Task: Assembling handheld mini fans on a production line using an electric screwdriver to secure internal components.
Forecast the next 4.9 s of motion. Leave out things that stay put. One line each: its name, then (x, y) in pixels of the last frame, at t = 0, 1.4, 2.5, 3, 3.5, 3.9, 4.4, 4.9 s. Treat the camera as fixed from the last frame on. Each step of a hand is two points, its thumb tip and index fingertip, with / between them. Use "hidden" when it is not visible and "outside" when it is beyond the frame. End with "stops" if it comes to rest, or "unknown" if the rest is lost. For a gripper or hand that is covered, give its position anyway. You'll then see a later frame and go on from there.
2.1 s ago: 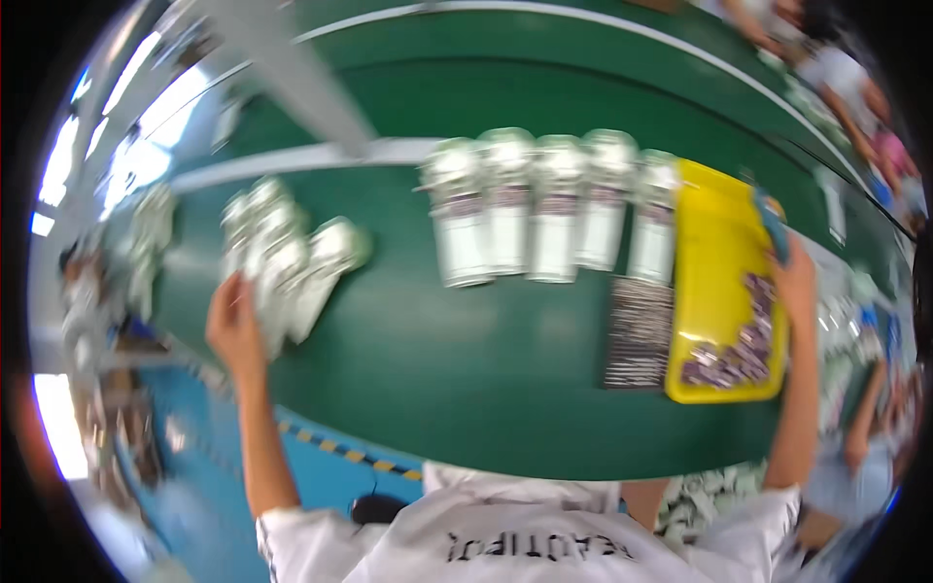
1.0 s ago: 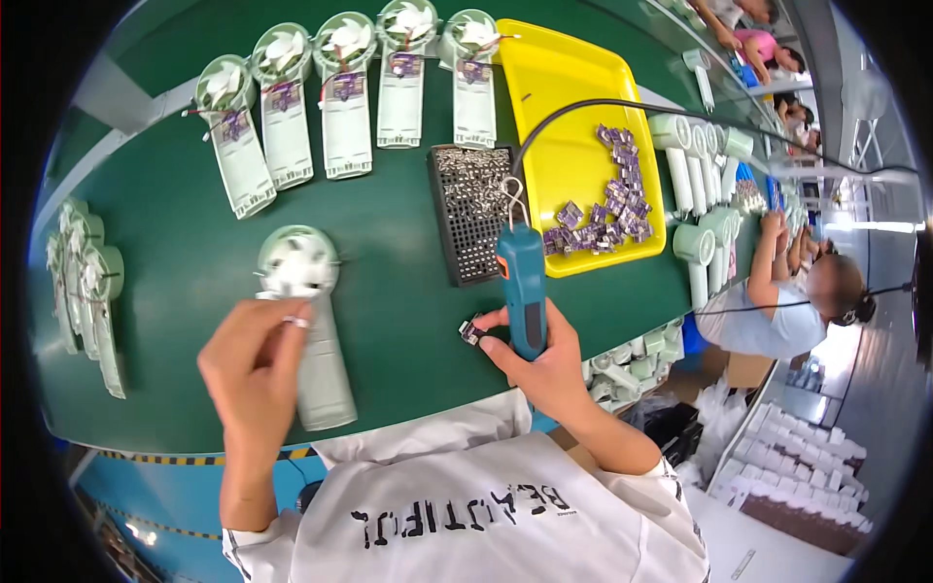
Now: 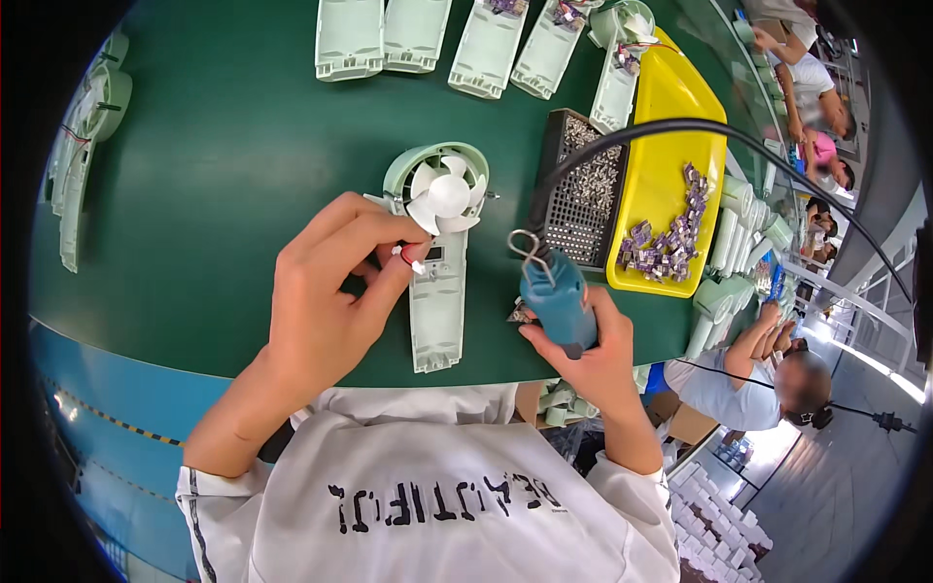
teal electric screwdriver: (560, 300) (440, 231) (742, 315) (733, 309) (761, 355) (771, 376) (769, 382) (740, 387)
mint green mini fan housing: (437, 251) (440, 281) (472, 241) (482, 238) stops
small purple circuit board: (520, 312) hidden (475, 252) (481, 250) (491, 243) (491, 243) (491, 243) (495, 250)
left hand: (401, 251)/(416, 235) (402, 266)/(409, 248) (453, 264)/(461, 232) (457, 262)/(468, 230) (478, 298)/(514, 247) (497, 308)/(513, 288) (490, 317)/(500, 297) (471, 284)/(494, 246)
right hand: (529, 330)/(553, 297) (461, 281)/(478, 225) (745, 395)/(743, 269) (742, 400)/(743, 258) (792, 437)/(808, 333) (794, 453)/(800, 351) (784, 457)/(771, 354) (721, 471)/(728, 362)

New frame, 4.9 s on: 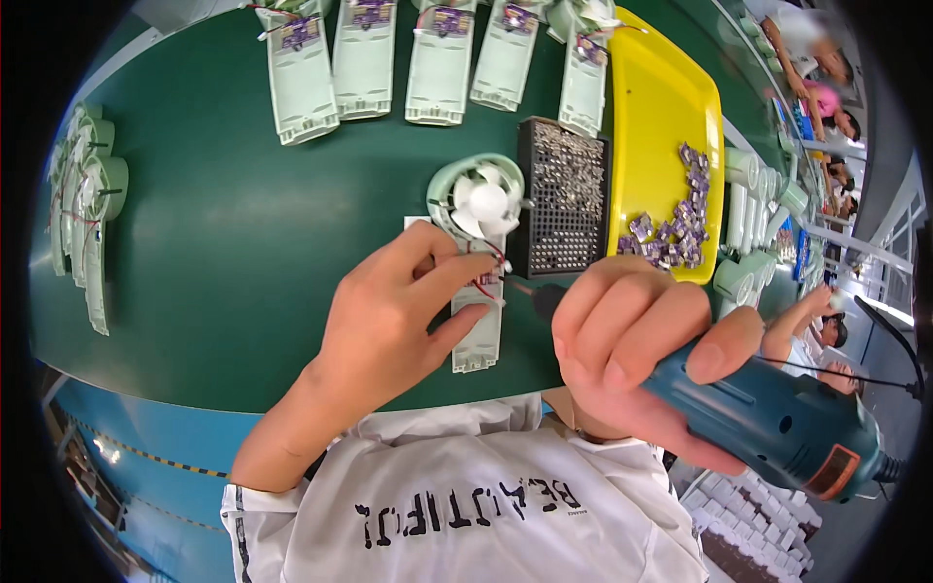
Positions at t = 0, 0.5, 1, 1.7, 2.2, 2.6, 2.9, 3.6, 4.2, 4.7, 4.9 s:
teal electric screwdriver: (729, 401) (691, 406) (704, 425) (717, 353) (696, 350) (728, 355) (747, 198) (618, 266) (547, 315) (501, 264) (422, 246)
mint green mini fan housing: (478, 259) (478, 263) (480, 262) (215, 188) (247, 46) (239, 43) stops
mint green mini fan housing: (98, 233) (98, 233) (98, 233) (98, 233) (98, 233) (98, 233) (101, 219) (362, 265) (389, 264) (389, 261) (399, 288)
small purple circuit board: (487, 271) (487, 270) (488, 270) (212, 187) (251, 42) (238, 36) stops
small purple circuit board: hidden hidden hidden hidden hidden hidden (712, 212) (587, 308) (521, 328) (442, 293) (429, 290)
left hand: (471, 306)/(484, 268) (466, 293)/(479, 270) (470, 279)/(480, 253) (213, 192)/(210, 165) (249, 46)/(250, 32) (194, 105)/(169, 59) (103, 246)/(89, 220) (356, 300)/(336, 256) (357, 293)/(364, 244) (348, 244)/(356, 230) (355, 256)/(361, 232)
right hand: (712, 489)/(709, 377) (684, 499)/(662, 367) (679, 465)/(630, 327) (734, 392)/(701, 329) (712, 384)/(673, 322) (734, 377)/(709, 312) (717, 221)/(732, 198) (601, 312)/(615, 265) (529, 344)/(558, 309) (467, 307)/(498, 271) (412, 307)/(444, 243)

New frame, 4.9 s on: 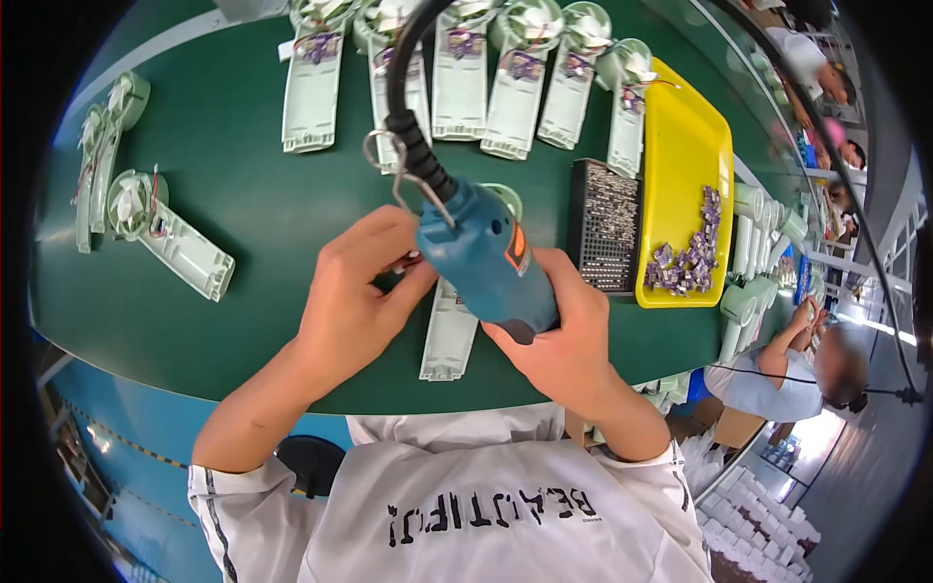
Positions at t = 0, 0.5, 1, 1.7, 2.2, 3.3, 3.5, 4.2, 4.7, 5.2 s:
teal electric screwdriver: (488, 262) (497, 264) (407, 284) (791, 335) (763, 319) (773, 377) (739, 388) (711, 413) (761, 377) (718, 347)
mint green mini fan housing: (459, 299) (455, 306) (442, 279) (505, 274) (511, 276) (525, 278) (527, 277) (532, 279) (445, 300) (240, 63)
small purple circuit board: (488, 302) (462, 295) (485, 289) (517, 281) (525, 283) (530, 283) (535, 284) (535, 285) (452, 304) (242, 60)
left hand: (424, 267)/(433, 246) (432, 270)/(435, 254) (407, 310)/(410, 262) (485, 297)/(491, 264) (496, 302)/(497, 272) (512, 300)/(519, 267) (519, 300)/(530, 266) (527, 296)/(535, 267) (431, 303)/(436, 276) (237, 63)/(240, 51)
right hand: (475, 316)/(510, 261) (475, 306)/(499, 266) (462, 327)/(450, 259) (786, 407)/(803, 305) (762, 385)/(766, 280) (777, 447)/(796, 339) (746, 463)/(756, 355) (681, 482)/(684, 371) (777, 416)/(773, 345) (738, 379)/(714, 319)

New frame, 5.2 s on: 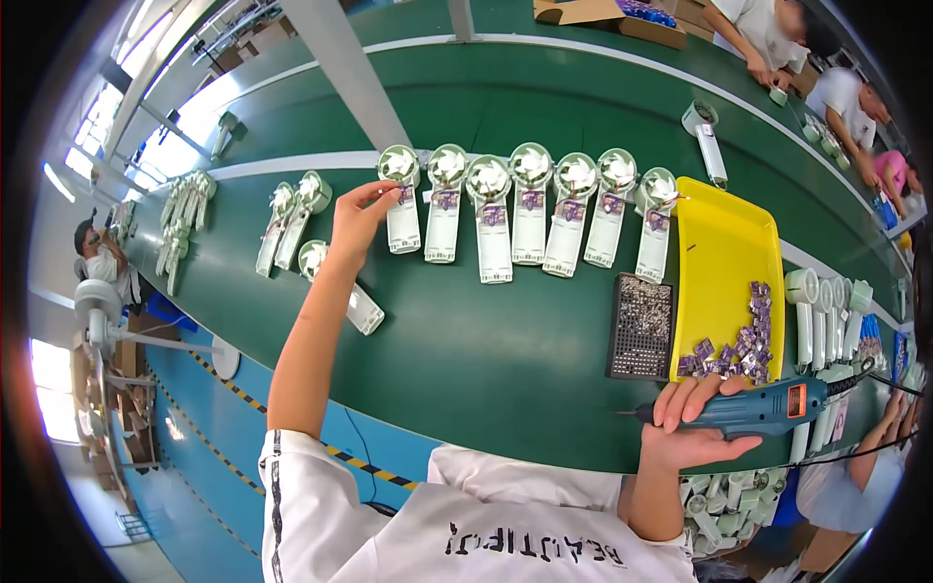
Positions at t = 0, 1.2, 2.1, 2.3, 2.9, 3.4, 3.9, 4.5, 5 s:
teal electric screwdriver: (736, 411) (729, 399) (749, 305) (768, 299) (769, 297) (749, 295) (727, 317) (569, 327) (567, 323)
mint green mini fan housing: (401, 197) (422, 196) stops
mint green mini fan housing: (344, 290) (340, 287) (493, 365) (536, 366) (524, 357) (539, 351) (544, 347) (540, 365) (540, 366)
small purple circuit board: hidden hidden hidden hidden hidden (735, 323) (660, 342) (539, 351) (541, 351)
left hand: (398, 194)/(399, 186) (338, 295)/(318, 250) (479, 374)/(489, 364) (520, 367)/(526, 356) (497, 345)/(500, 340) (524, 344)/(527, 337) (527, 337)/(527, 330) stops
right hand: (764, 444)/(728, 384) (751, 430)/(716, 373) (744, 339)/(756, 326) (756, 326)/(767, 321) (757, 329)/(764, 315) (735, 327)/(747, 313) (671, 350)/(693, 322) (559, 361)/(567, 329) (559, 358)/(567, 328)

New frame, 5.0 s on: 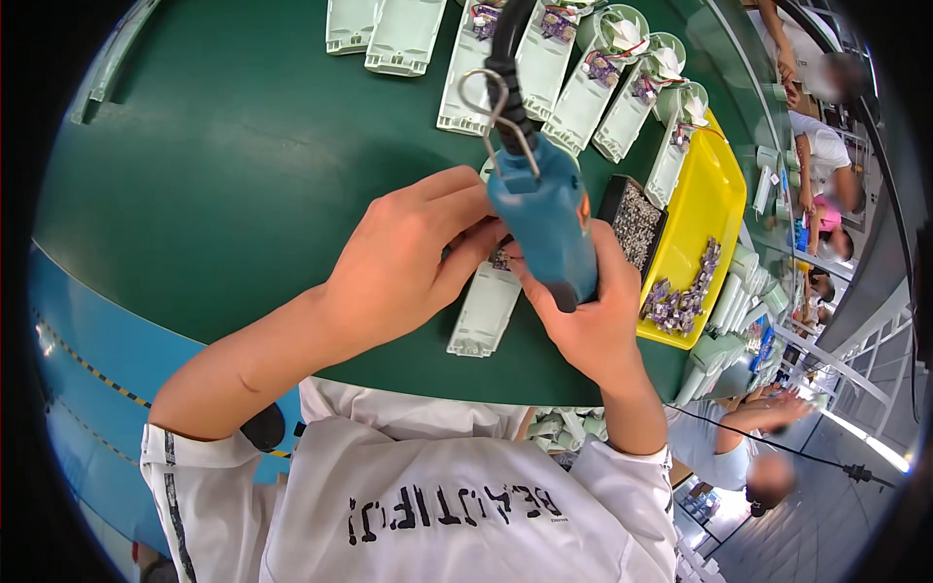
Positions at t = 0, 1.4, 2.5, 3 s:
teal electric screwdriver: (545, 222) (484, 214) (754, 365) (760, 371)
mint green mini fan housing: (493, 277) (436, 212) (533, 264) (534, 258)
small purple circuit board: (503, 257) hidden (531, 273) (532, 269)
left hand: (492, 232)/(500, 222) (421, 222)/(434, 167) (512, 284)/(532, 256) (506, 279)/(526, 253)
right hand: (519, 267)/(546, 230) (473, 288)/(506, 219) (741, 428)/(760, 329) (734, 427)/(747, 323)

